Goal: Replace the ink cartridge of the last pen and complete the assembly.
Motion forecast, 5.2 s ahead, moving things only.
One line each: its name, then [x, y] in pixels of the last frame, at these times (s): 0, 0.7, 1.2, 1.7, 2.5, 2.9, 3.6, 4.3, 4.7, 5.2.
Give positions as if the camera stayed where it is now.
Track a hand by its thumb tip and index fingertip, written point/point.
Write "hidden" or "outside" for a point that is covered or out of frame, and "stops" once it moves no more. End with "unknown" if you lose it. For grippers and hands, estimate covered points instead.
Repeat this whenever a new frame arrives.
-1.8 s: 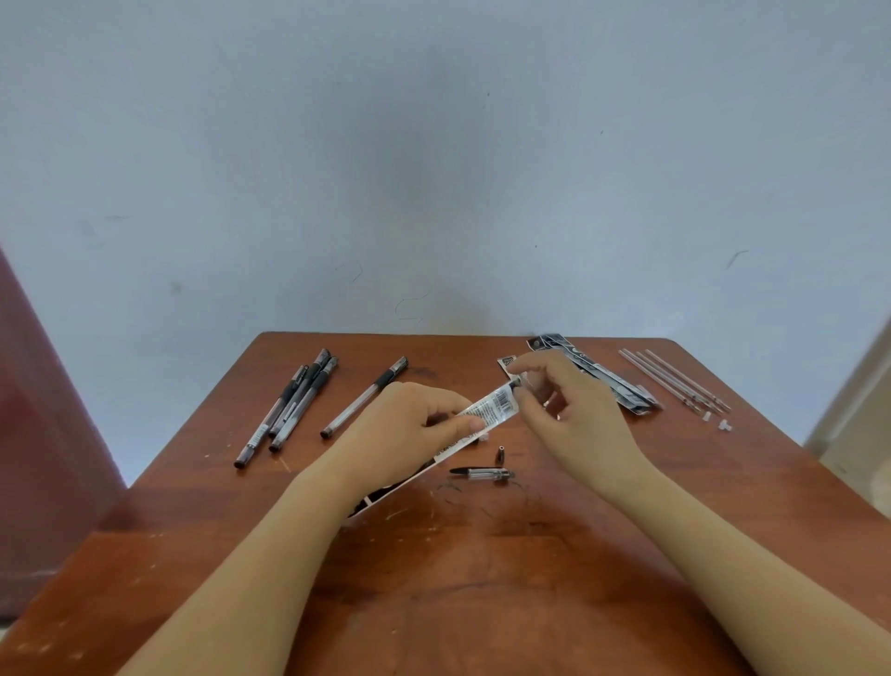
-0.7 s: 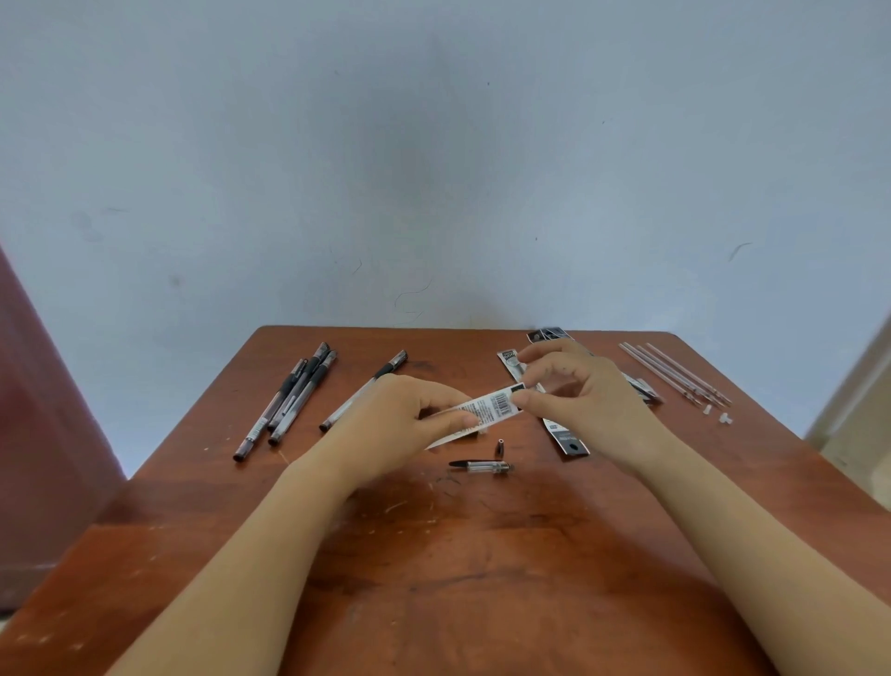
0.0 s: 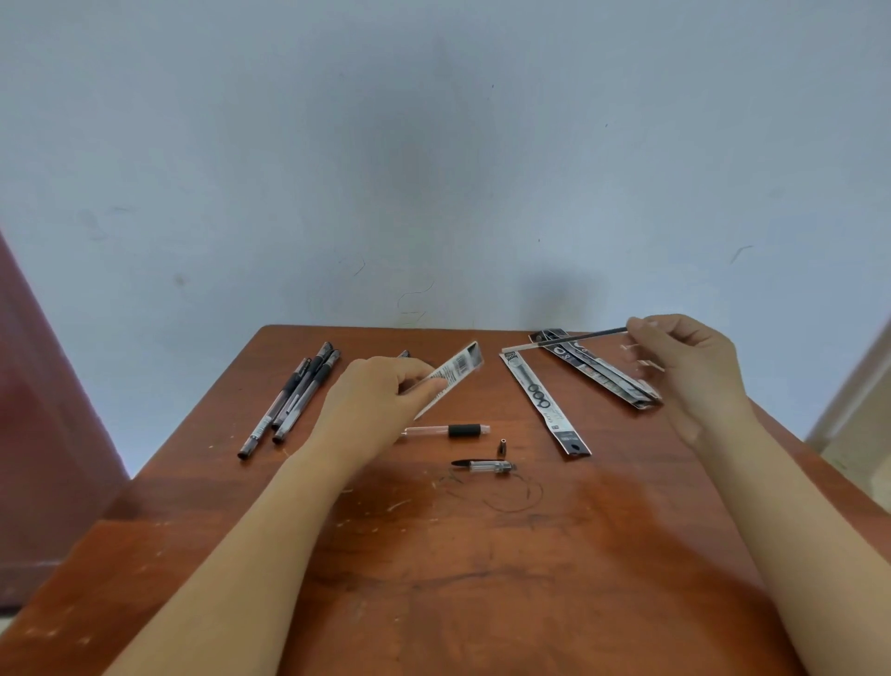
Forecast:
black and white refill packet: [425, 393] [455, 394] [505, 337] [600, 364] [590, 357] stops
black ink refill: [592, 334] [596, 409] [632, 416] [616, 383] [591, 332] [593, 331] [577, 340] [531, 371] [513, 385] [479, 398]
clear pen with black grip: [425, 431] [425, 431] [425, 431] [451, 432] [452, 374] [452, 370] [452, 372] [448, 388] [451, 403] [407, 410]
left hand: [441, 371]/[446, 381] [479, 389]/[486, 386] [470, 382]/[479, 349] [452, 404]/[446, 382] [448, 371]/[459, 365] [448, 368]/[461, 364] [450, 373]/[462, 370] [463, 384]/[488, 352] [482, 396]/[512, 352] [481, 397]/[503, 373]
right hand: [625, 318]/[639, 330] [540, 348]/[539, 390] [570, 361]/[569, 372] [652, 386]/[650, 397] [623, 307]/[607, 319] [627, 304]/[611, 318] [613, 313]/[599, 324] [558, 361]/[553, 360] [536, 380]/[541, 372] [528, 381]/[515, 376]

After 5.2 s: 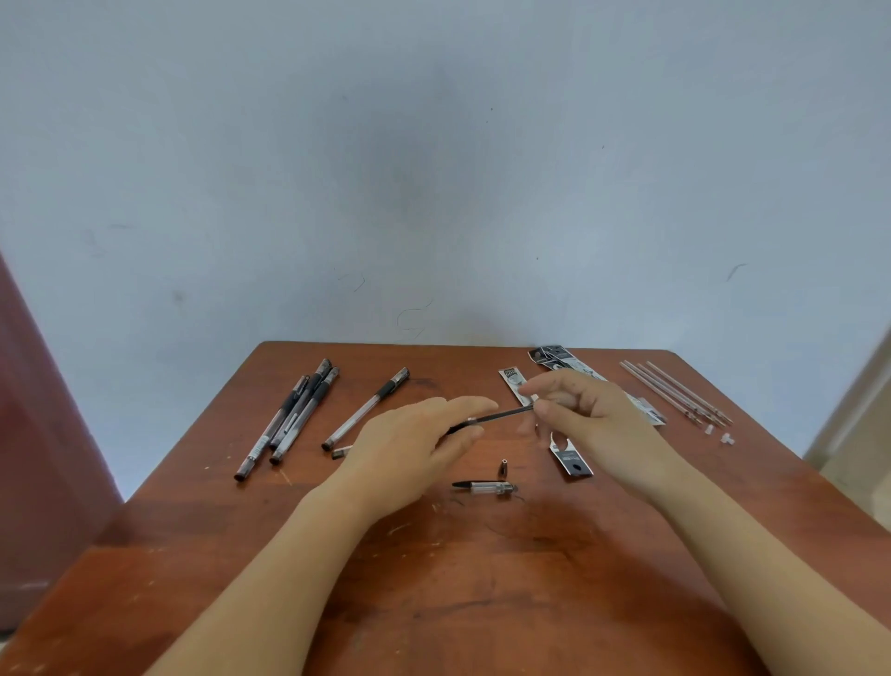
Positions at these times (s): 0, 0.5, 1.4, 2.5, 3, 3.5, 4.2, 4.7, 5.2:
black ink refill: [480, 418] [488, 421] [470, 419] [452, 423] [455, 399] [439, 387] [444, 381] [457, 398] [470, 413]
clear pen with black grip: [411, 438] [402, 445] [386, 443] [368, 448] [383, 440] [394, 420] [397, 423] [402, 431] [403, 435]
metal pen nose cone: [503, 468] [503, 468] [503, 468] [503, 468] [503, 468] [503, 468] [503, 468] [503, 466] [506, 415]
left hand: [482, 418]/[504, 393] [482, 419]/[480, 438] [459, 414]/[459, 436] [441, 417]/[438, 447] [451, 404]/[466, 400] [435, 396]/[451, 352] [438, 389]/[458, 343] [448, 405]/[463, 364] [457, 412]/[472, 385]
right hand: [530, 401]/[516, 397] [520, 406]/[525, 418] [563, 392]/[560, 399] [618, 361]/[621, 374] [766, 383]/[742, 370] [765, 431]/[731, 426] [723, 380]/[697, 373] [488, 461]/[479, 446] [504, 413]/[501, 413]

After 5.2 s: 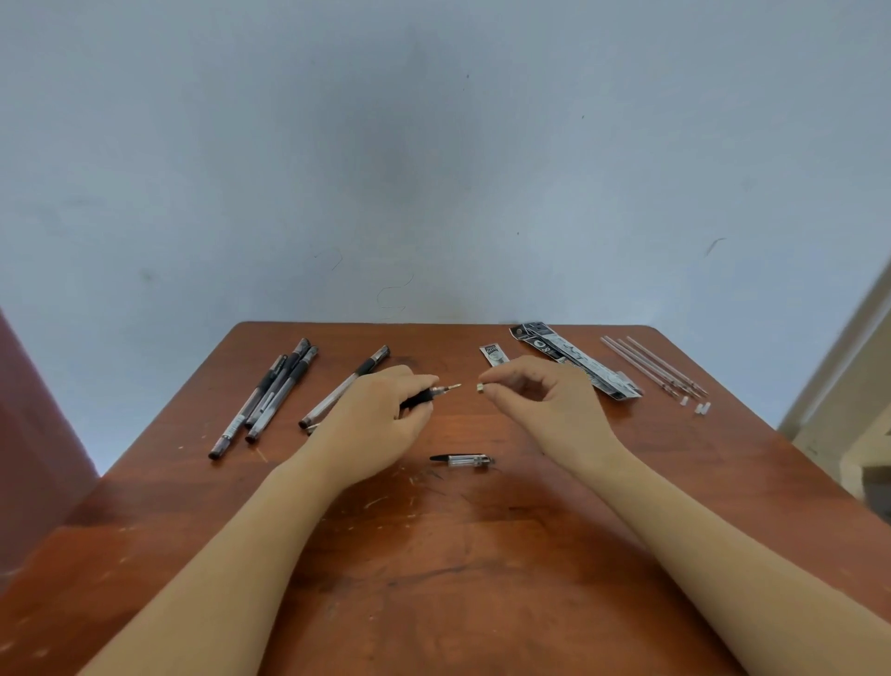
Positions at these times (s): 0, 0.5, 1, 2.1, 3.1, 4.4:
clear pen with black grip: [379, 410] [387, 414] [402, 416] [405, 419] [406, 414] [396, 399]
metal pen nose cone: [482, 387] [470, 395] [467, 403] [469, 407] [468, 415] [458, 390]
clear pen cap with black clip: [462, 460] [462, 460] [462, 460] [462, 460] [462, 460] [483, 389]
left hand: [433, 387]/[449, 360] [443, 394]/[456, 390] [451, 399]/[469, 382] [453, 398]/[474, 372] [457, 402]/[476, 390] [439, 385]/[451, 375]
right hand: [480, 386]/[476, 386] [472, 394]/[463, 388] [468, 402]/[458, 397] [460, 409]/[466, 404] [458, 405]/[469, 423] [488, 390]/[477, 382]

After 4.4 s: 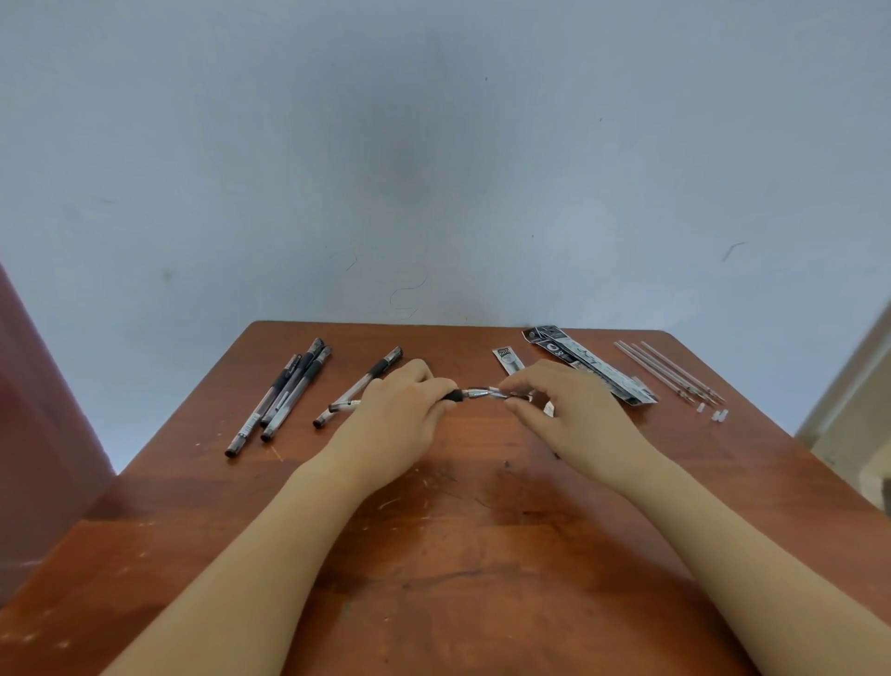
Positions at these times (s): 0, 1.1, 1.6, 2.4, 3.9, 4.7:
clear pen with black grip: [411, 401] [429, 423] [434, 428] [314, 393] [334, 368] [400, 393]
clear pen cap with black clip: [498, 393] [491, 421] [493, 429] [295, 326] hidden hidden
clear pen with black grip: [358, 386] [358, 386] [358, 386] [358, 386] [358, 386] [393, 385]
left hand: [455, 387]/[465, 378] [457, 418]/[470, 408] [458, 422]/[477, 408] [292, 377]/[303, 369] [355, 373]/[355, 397] [368, 377]/[370, 401]
right hand: [504, 393]/[492, 385] [498, 418]/[483, 420] [503, 426]/[500, 433] [496, 398]/[484, 371] [460, 444]/[449, 441] [502, 388]/[496, 394]

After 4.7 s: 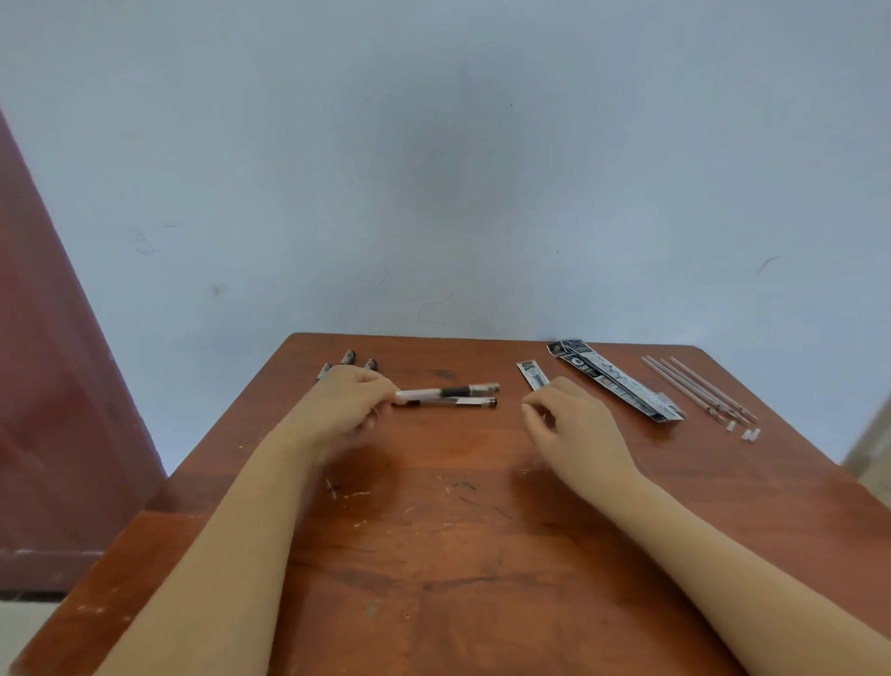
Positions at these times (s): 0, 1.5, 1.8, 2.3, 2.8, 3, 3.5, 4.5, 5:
clear pen with black grip: [425, 403] [382, 377] stops
clear pen with black grip: [418, 396] [487, 390] [492, 403] [486, 408] [500, 390] [497, 392] [432, 362] [454, 390] [465, 396]
clear pen cap with black clip: [482, 389] [544, 388] [534, 394] [529, 395] [550, 376] [551, 374] [534, 393] [502, 429] [502, 429]
metal pen nose cone: hidden hidden hidden hidden hidden hidden [480, 333] [512, 381] [522, 394]
left hand: [396, 387]/[397, 410] [445, 387]/[477, 382] [492, 417]/[498, 411] [504, 399]/[507, 388] [523, 377]/[510, 371] [526, 379]/[512, 382] [451, 346]/[448, 350] [463, 382]/[476, 361] [476, 395]/[489, 377]
right hand: [524, 400]/[518, 406] [534, 359]/[526, 379] [516, 373]/[525, 390] [520, 374]/[529, 391] [548, 353]/[548, 370] [552, 348]/[550, 368] [592, 350]/[593, 362] [535, 356]/[518, 401] [520, 368]/[522, 417]

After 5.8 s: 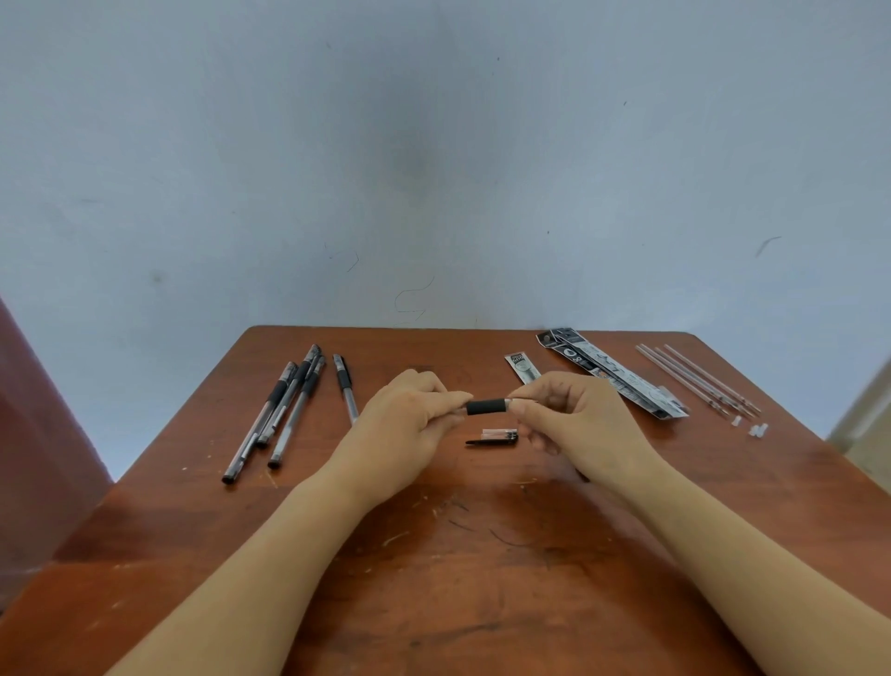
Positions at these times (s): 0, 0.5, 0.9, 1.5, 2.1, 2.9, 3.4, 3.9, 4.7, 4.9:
clear pen with black grip: [450, 410] [452, 408] [452, 408] [428, 390] [427, 393] [432, 392] [444, 440] [449, 471] stops
metal pen nose cone: [514, 404] [524, 402] [521, 403] [525, 433] [529, 461] stops
empty clear refill: hidden hidden hidden [501, 376] [502, 379] [524, 392] [697, 372] stops
black and white refill packet: [526, 371] [526, 371] [526, 371] [526, 371] [526, 371] [526, 371] [526, 371] [526, 371] [534, 361] [488, 393]
left hand: [463, 400]/[481, 373] [462, 401]/[477, 375] [461, 411]/[471, 391] [441, 380]/[453, 350] [440, 384]/[452, 352] [445, 388]/[460, 363] [462, 435]/[490, 439] [463, 472]/[494, 479] [452, 374]/[451, 351] [449, 344]/[462, 334]
right hand: [503, 398]/[504, 409] [517, 372]/[518, 418] [501, 401]/[502, 393] [549, 369]/[545, 384] [519, 449]/[503, 440] [557, 378]/[548, 382] [735, 393]/[720, 401] [698, 380]/[700, 403] [557, 378]/[550, 397] [516, 407]/[515, 433]

